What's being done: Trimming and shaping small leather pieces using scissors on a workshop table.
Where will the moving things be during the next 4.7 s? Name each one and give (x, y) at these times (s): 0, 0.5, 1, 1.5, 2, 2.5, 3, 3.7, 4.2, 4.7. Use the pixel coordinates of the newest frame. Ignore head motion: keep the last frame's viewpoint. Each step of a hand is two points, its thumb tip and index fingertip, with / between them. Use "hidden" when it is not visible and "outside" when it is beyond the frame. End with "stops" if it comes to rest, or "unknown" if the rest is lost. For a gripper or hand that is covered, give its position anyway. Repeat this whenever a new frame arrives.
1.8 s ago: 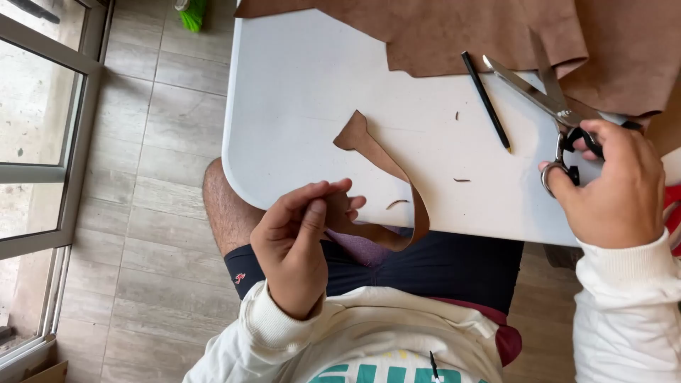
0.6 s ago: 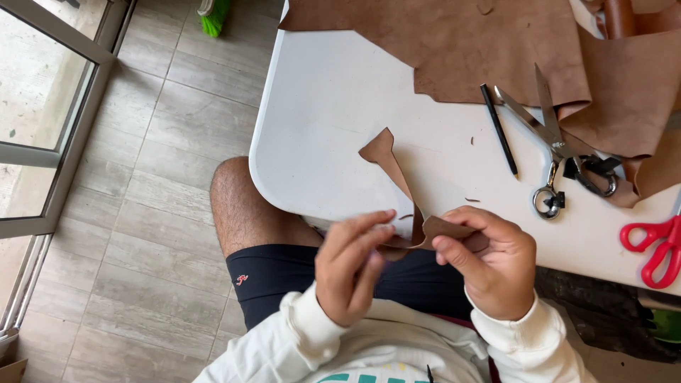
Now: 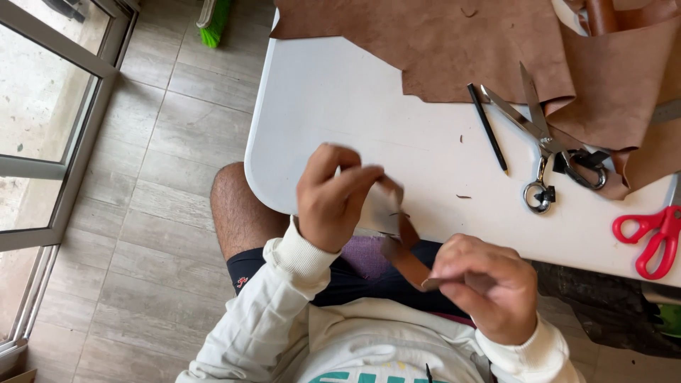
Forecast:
brown leather strap with flared ends: (402, 232) (404, 260) (400, 245) (401, 242) (404, 240) (417, 236) (406, 250) (388, 219) (377, 211) (380, 216)
left hand: (367, 165)/(377, 167) (414, 234)/(420, 245) (362, 238)/(390, 218) (363, 245)/(393, 214) (383, 250)/(390, 203) (405, 241)/(396, 190) (403, 229)/(414, 197) (385, 217)/(408, 220) (377, 210)/(391, 216) (380, 213)/(397, 210)
right hand: (439, 286)/(440, 275) (418, 281)/(418, 278) (418, 272)/(423, 270) (418, 271)/(422, 266) (416, 268)/(421, 262) (413, 271)/(420, 261) (431, 248)/(416, 238) (551, 181)/(571, 165) (529, 174)/(546, 152) (544, 207)/(574, 145)

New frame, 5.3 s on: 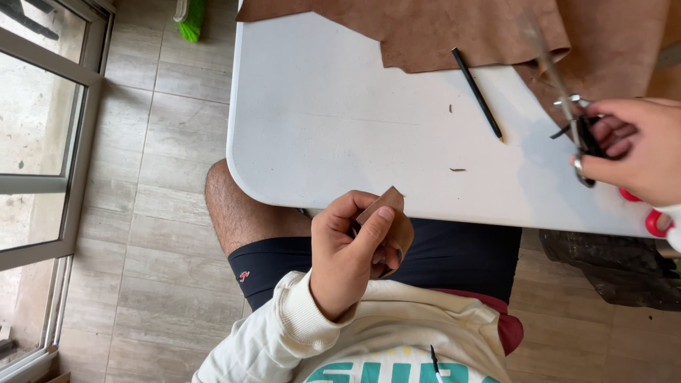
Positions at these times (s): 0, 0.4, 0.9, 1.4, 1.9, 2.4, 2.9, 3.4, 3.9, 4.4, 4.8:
brown leather strap with flared ends: (387, 216) (414, 229) (414, 247) (412, 246) (406, 243) (403, 245) (403, 248) (401, 251) (398, 256) (395, 259) (389, 251)
large silver tailor's scissors: (568, 106) (521, 169) (467, 199) (431, 246) (419, 258) (416, 259) (417, 260) (416, 265) (414, 267) (413, 268) (454, 261)
left hand: (387, 207)/(384, 222) (408, 214)/(403, 230) (420, 222)/(423, 232) (418, 223)/(416, 235) (411, 222)/(404, 243) (406, 225)/(397, 243) (405, 226)/(396, 246) (403, 228)/(394, 241) (401, 231)/(397, 242) (400, 232)/(394, 244) (392, 224)/(377, 247)
right hand: (574, 161)/(576, 116) (480, 262)/(487, 188) (456, 270)/(440, 216) (415, 294)/(418, 279) (406, 292)/(405, 284) (402, 295)/(404, 284) (404, 290)/(403, 283) (410, 292)/(403, 287) (412, 297)/(409, 282) (414, 298)/(414, 289) (436, 289)/(432, 264)

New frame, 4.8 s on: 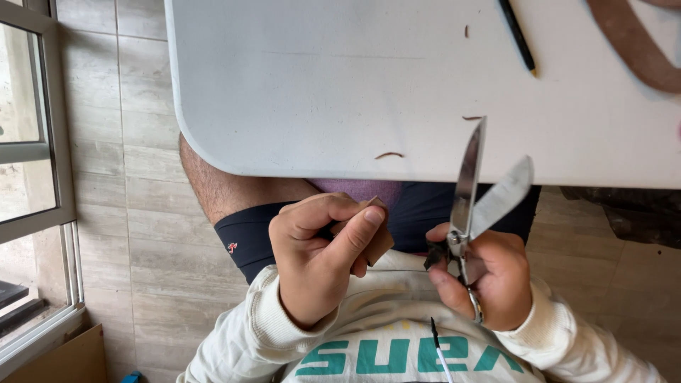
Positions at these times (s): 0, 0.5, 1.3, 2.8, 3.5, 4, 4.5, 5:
brown leather strap with flared ends: (377, 236) outside (331, 35) (331, 35) (233, 18) (366, 52) (405, 64) (413, 87)
large silver tailor's scissors: (459, 240) (678, 25) (647, 22) stops
left hand: (377, 208)/(359, 236) outside/(346, 27) (266, 145)/(267, 140) (276, 114)/(282, 90) outside (124, 129)/(130, 98) (144, 83)/(146, 92) (230, 110)/(178, 28)
right hand: (436, 268)/(432, 238) (599, 107)/outside (618, 94)/(646, 61) (400, 127)/(401, 123) (411, 113)/(402, 111) outside outside outside

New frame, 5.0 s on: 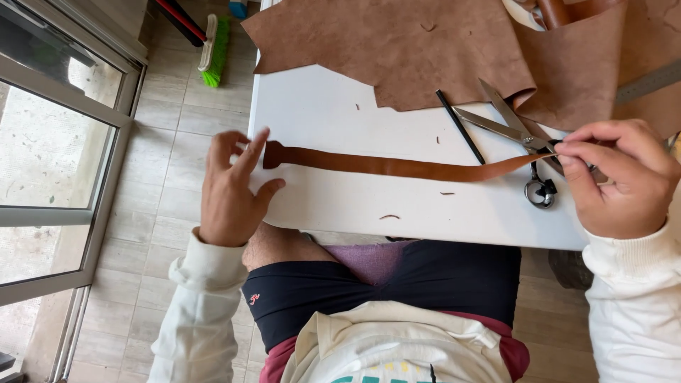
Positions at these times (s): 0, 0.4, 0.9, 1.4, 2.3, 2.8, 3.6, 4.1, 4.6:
brown leather strap with flared ends: (404, 168) (400, 169) (397, 109) (375, 85) (372, 79) (366, 63) (367, 71) (373, 73) (366, 67)
left hand: (281, 180)/(265, 131) (289, 171)/(286, 166) (266, 116)/(265, 110) (333, 188)/(341, 170) (343, 81)/(352, 71) (291, 101)/(304, 91) (333, 179)/(331, 178) (335, 182)/(320, 184) (328, 182)/(313, 187)
right hand: (569, 143)/(562, 143) (562, 169)/(551, 167) (551, 58)/(561, 47) (424, 183)/(423, 168) (398, 74)/(393, 67) (469, 75)/(451, 76) (418, 167)/(421, 160) (414, 169)/(411, 157) (447, 168)/(447, 162)

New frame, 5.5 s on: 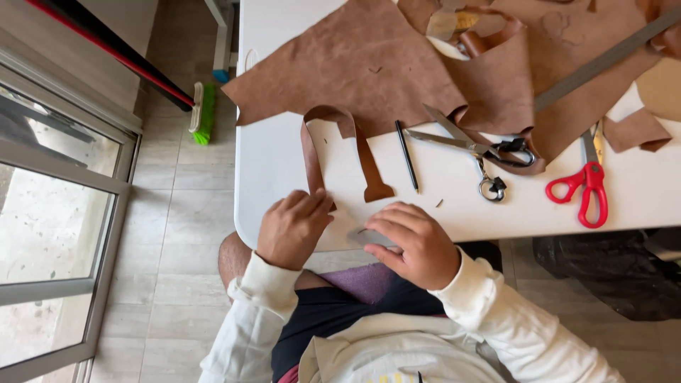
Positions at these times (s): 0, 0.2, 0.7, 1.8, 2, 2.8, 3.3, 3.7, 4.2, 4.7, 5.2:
brown leather strap with flared ends: (330, 114) (330, 113) (396, 184) (324, 235) (323, 232) (317, 228) (330, 236) (365, 225) stops
left hand: (326, 210)/(330, 202) (322, 200)/(333, 194) (324, 250)/(327, 259) (336, 253)/(313, 210) (334, 246)/(314, 211) (330, 237)/(309, 223) (335, 235)/(324, 246) (354, 240)/(357, 262) (353, 247)/(354, 258) (352, 245)/(349, 259) (353, 237)/(347, 255)
right hand: (365, 243)/(365, 226) (372, 244)/(372, 227) (373, 262)/(363, 229) (337, 247)/(341, 237) (337, 245)/(339, 240) (330, 248)/(336, 242) (351, 245)/(350, 223) (366, 234)/(375, 236) (371, 232)/(372, 225) (379, 226)/(375, 224) (379, 222)/(373, 224)

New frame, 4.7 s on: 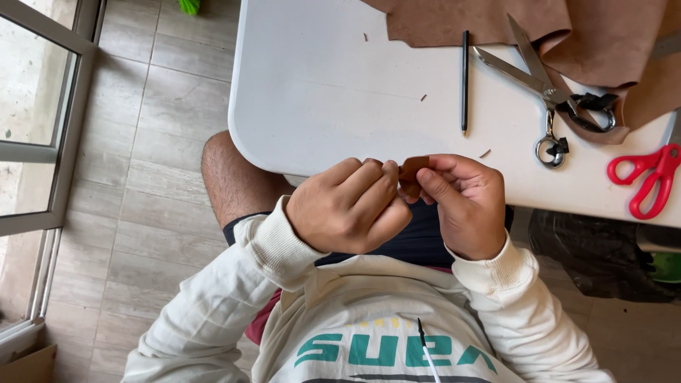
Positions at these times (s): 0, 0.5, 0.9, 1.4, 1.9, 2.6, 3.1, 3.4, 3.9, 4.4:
brown leather strap with flared ends: (411, 173) (409, 169) (407, 173) (402, 182) (390, 173) (373, 171) (370, 166) (368, 167) (370, 167) (395, 218)
large silver tailor's scissors: (551, 95) (551, 95) (551, 95) (551, 95) (551, 95) (551, 95) (550, 98) (554, 99) (609, 91) (464, 139)
left hand: (396, 188)/(385, 203) (396, 176)/(381, 196) (397, 186)/(382, 198) (391, 191)/(386, 199) (372, 169)/(381, 165) (381, 187)/(366, 168) (382, 187)/(360, 154) (381, 186)/(362, 152) (382, 185)/(363, 150) (396, 236)/(415, 215)
right hand: (419, 166)/(414, 163) (421, 162)/(410, 162) (417, 165)/(408, 164) (412, 174)/(404, 175) (411, 171)/(405, 164) (542, 136)/(571, 114) (558, 147)/(588, 105) (558, 148)/(569, 99) (591, 150)/(603, 108) (431, 207)/(437, 151)

